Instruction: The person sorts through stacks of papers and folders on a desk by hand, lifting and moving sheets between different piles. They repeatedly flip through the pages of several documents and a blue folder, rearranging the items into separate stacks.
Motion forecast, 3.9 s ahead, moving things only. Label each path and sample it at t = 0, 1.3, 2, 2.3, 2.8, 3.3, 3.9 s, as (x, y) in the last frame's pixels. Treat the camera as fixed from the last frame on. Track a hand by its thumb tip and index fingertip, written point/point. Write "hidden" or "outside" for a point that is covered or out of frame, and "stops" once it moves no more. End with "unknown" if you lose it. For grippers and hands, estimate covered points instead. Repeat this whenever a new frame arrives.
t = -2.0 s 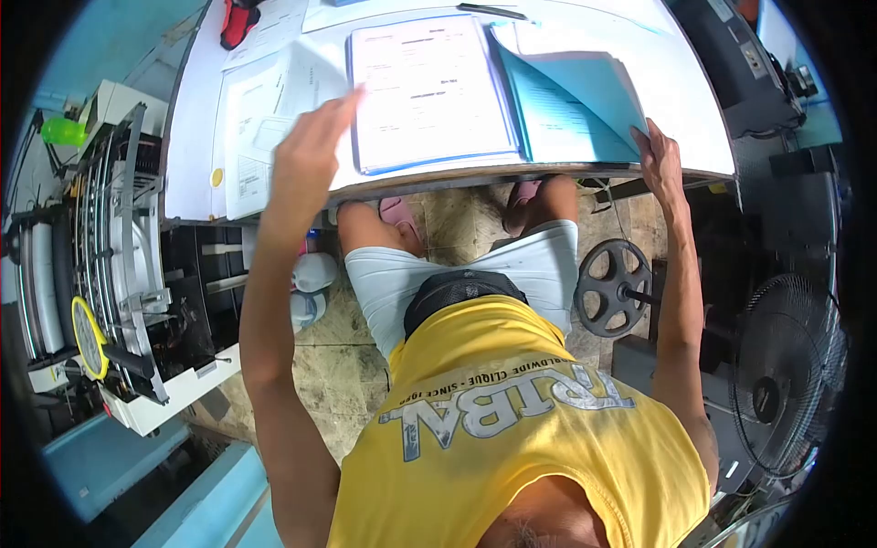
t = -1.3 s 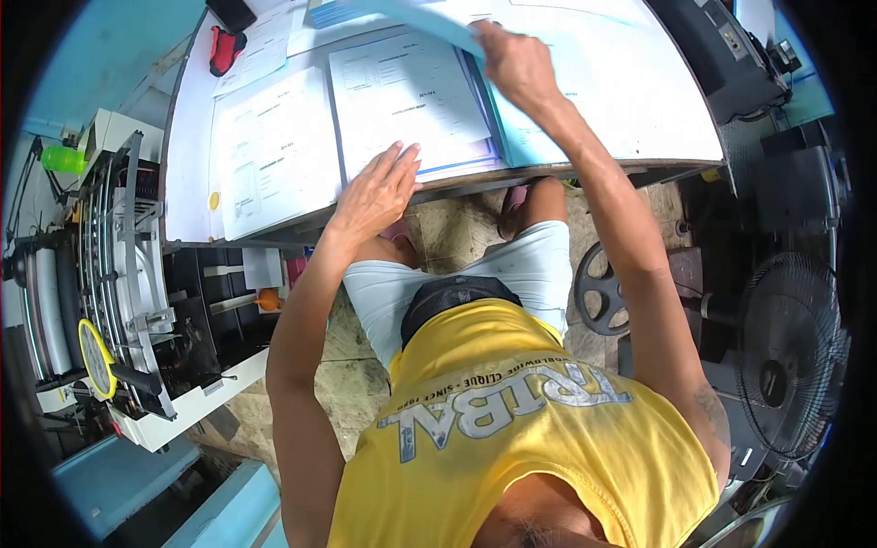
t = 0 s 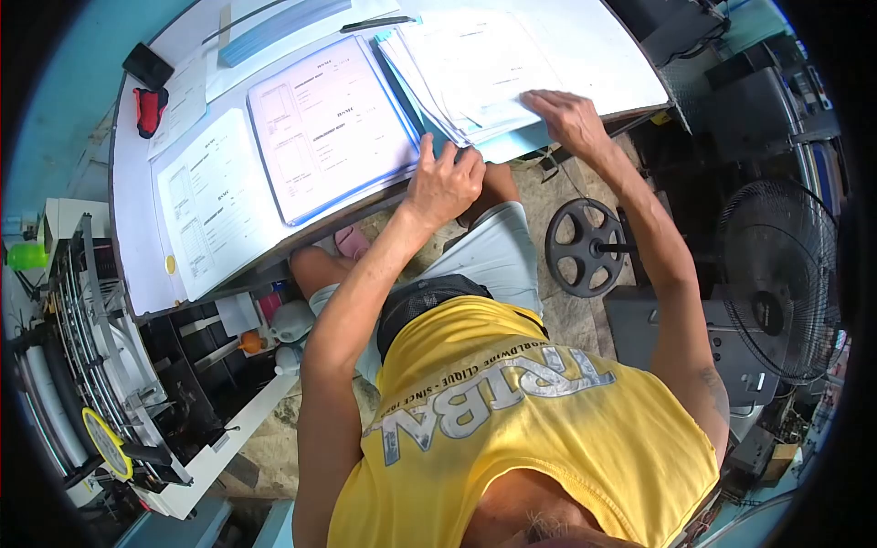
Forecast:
bundle of white, pink and blue forms: (473, 71) (470, 63) (390, 43) (318, 125) (318, 114) (438, 74) (472, 76)
white printed sheet: (219, 203) (193, 189) (329, 129) hidden hidden hidden hidden
left hand: (469, 168)/(472, 156) (221, 215)/(219, 181) (330, 215)/(335, 194) (333, 211)/(333, 204) (450, 214)/(454, 193) (476, 168)/(472, 142) (479, 152)/(475, 148)
right hand: (549, 109)/(523, 96) (555, 103)/(550, 92) (438, 59)/(422, 40) (379, 165)/(358, 152) (360, 127)/(359, 118) (506, 84)/(485, 72) (532, 137)/(515, 118)

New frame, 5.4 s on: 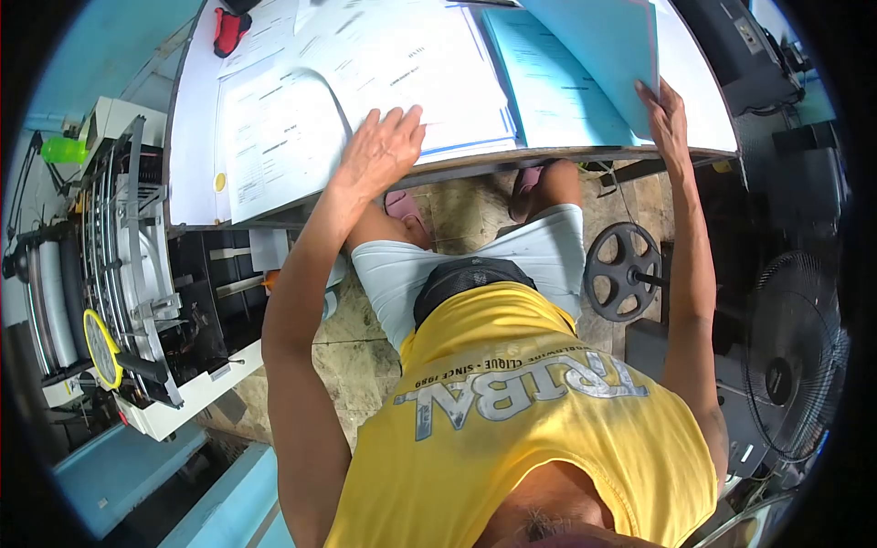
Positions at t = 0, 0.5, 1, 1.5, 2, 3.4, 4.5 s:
bundle of white, pink and blue forms: (603, 48) (429, 11) (431, 71) (499, 53) (582, 81) (577, 69) (575, 66)
white printed sheet: (391, 68) (419, 92) hidden hidden hidden hidden hidden
left hand: (402, 139)/(415, 123) (415, 168)/(417, 158) (422, 141)/(411, 130) (556, 156)/(559, 126) (558, 152)/(554, 146) (381, 164)/(376, 154) (260, 211)/(257, 196)
right hand: (638, 83)/(636, 69) (501, 51)/(475, 22) (458, 135)/(461, 119) (570, 74)/(546, 50) (614, 145)/(603, 124) (613, 130)/(607, 115) (634, 104)/(632, 92)

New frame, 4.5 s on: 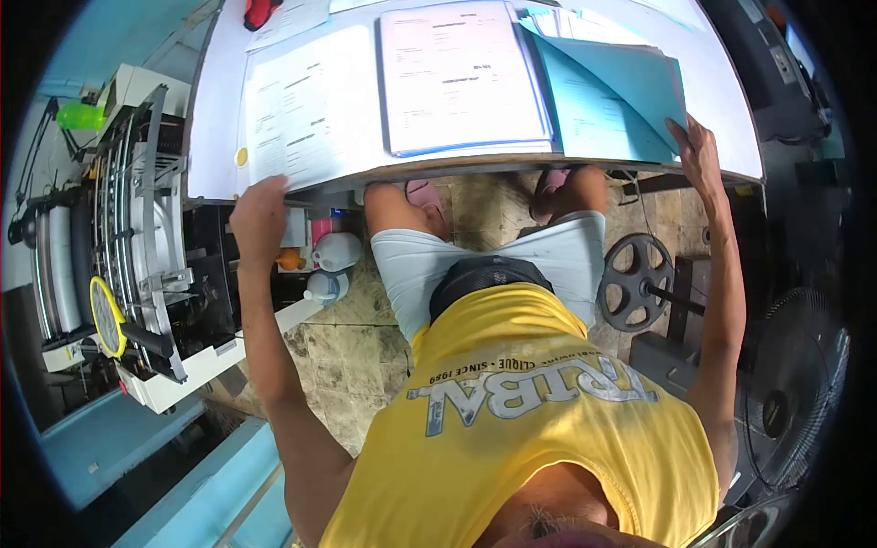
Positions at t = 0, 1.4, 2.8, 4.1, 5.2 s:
bundle of white, pink and blue forms: (617, 75) (467, 68) (626, 83) (627, 63) (465, 69)
white printed sheet: hidden (311, 112) (311, 112) (317, 93) hidden
left hand: (283, 190)/(281, 174) (458, 156)/(457, 150) (604, 147)/(608, 142) (282, 122)/(281, 113) (462, 147)/(458, 147)
right hand: (671, 121)/(669, 109) (508, 126)/(500, 112) (645, 164)/(646, 137) (679, 108)/(674, 99) (505, 134)/(504, 118)

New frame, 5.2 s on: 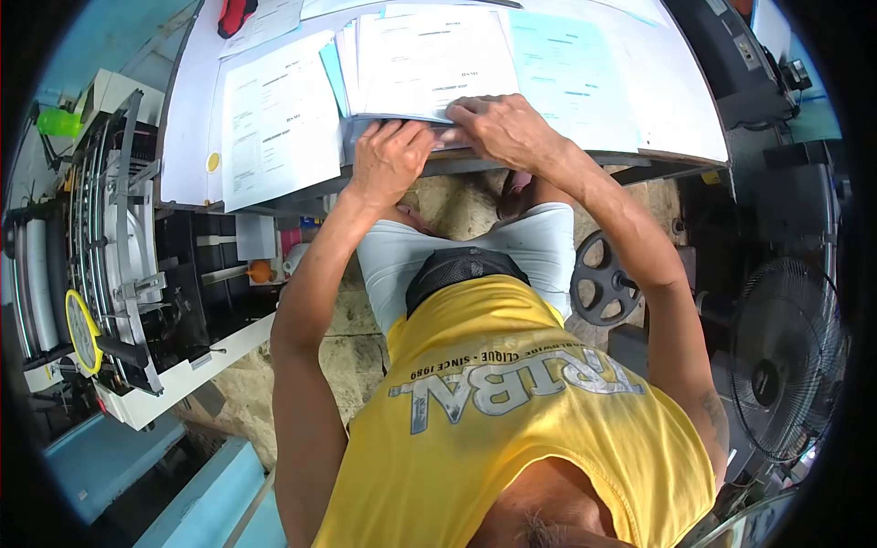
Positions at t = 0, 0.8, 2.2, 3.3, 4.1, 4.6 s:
bundle of white, pink and blue forms: (429, 66) (481, 28) (578, 70) (439, 48) (484, 39) (580, 87)
white printed sheet: (279, 123) (279, 123) (279, 113) (412, 118) hidden hidden
left hand: (427, 141)/(424, 141) (551, 156)/(558, 138) (246, 198)/(243, 181) (419, 153)/(421, 145) (554, 163)/(563, 131) (552, 154)/(556, 145)
right hand: (469, 126)/(467, 111) (547, 28)/(532, 18) (620, 139)/(614, 123) (476, 91)/(465, 79) (533, 54)/(525, 39) (619, 148)/(604, 125)

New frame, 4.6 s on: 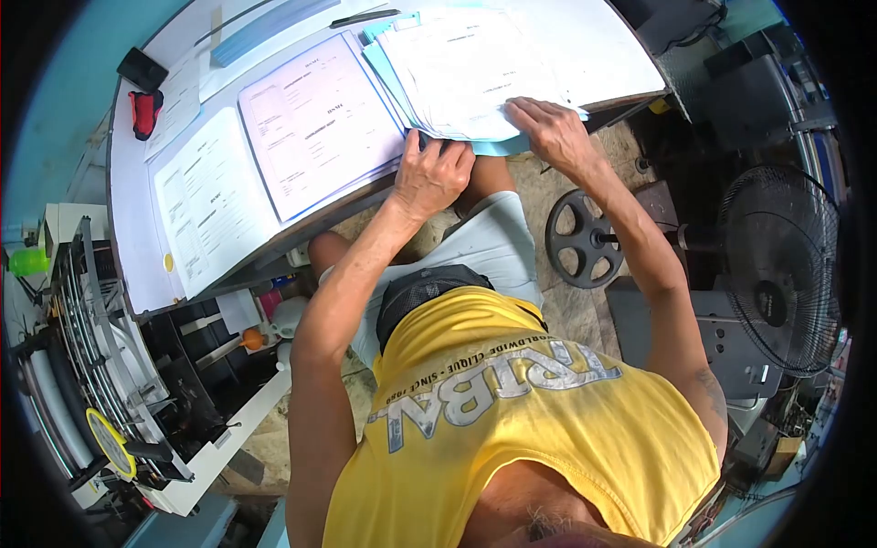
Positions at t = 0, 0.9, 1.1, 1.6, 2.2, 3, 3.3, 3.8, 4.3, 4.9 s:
bundle of white, pink and blue forms: (469, 75) (458, 57) (452, 55) (456, 57) (475, 53) (302, 102) (306, 120) (329, 89) (462, 71) (482, 65)
white printed sheet: (212, 203) (209, 214) (206, 199) (207, 201) (224, 148) (323, 163) hidden hidden hidden hidden
left hand: (459, 156)/(461, 145) (222, 298)/(212, 284) (194, 275)/(192, 277) (212, 283)/(209, 282) (255, 181)/(275, 144) (341, 197)/(342, 186) (320, 203)/(320, 189) (459, 171)/(457, 136) (455, 153)/(452, 144) (461, 134)/(455, 132)
right hand: (532, 121)/(508, 104) (524, 105)/(514, 93) (525, 96)/(520, 87) (538, 98)/(533, 88) (536, 72)/(533, 60) (355, 130)/(333, 122) (361, 164)/(350, 156) (396, 79)/(372, 70) (521, 120)/(501, 100) (501, 133)/(515, 113)

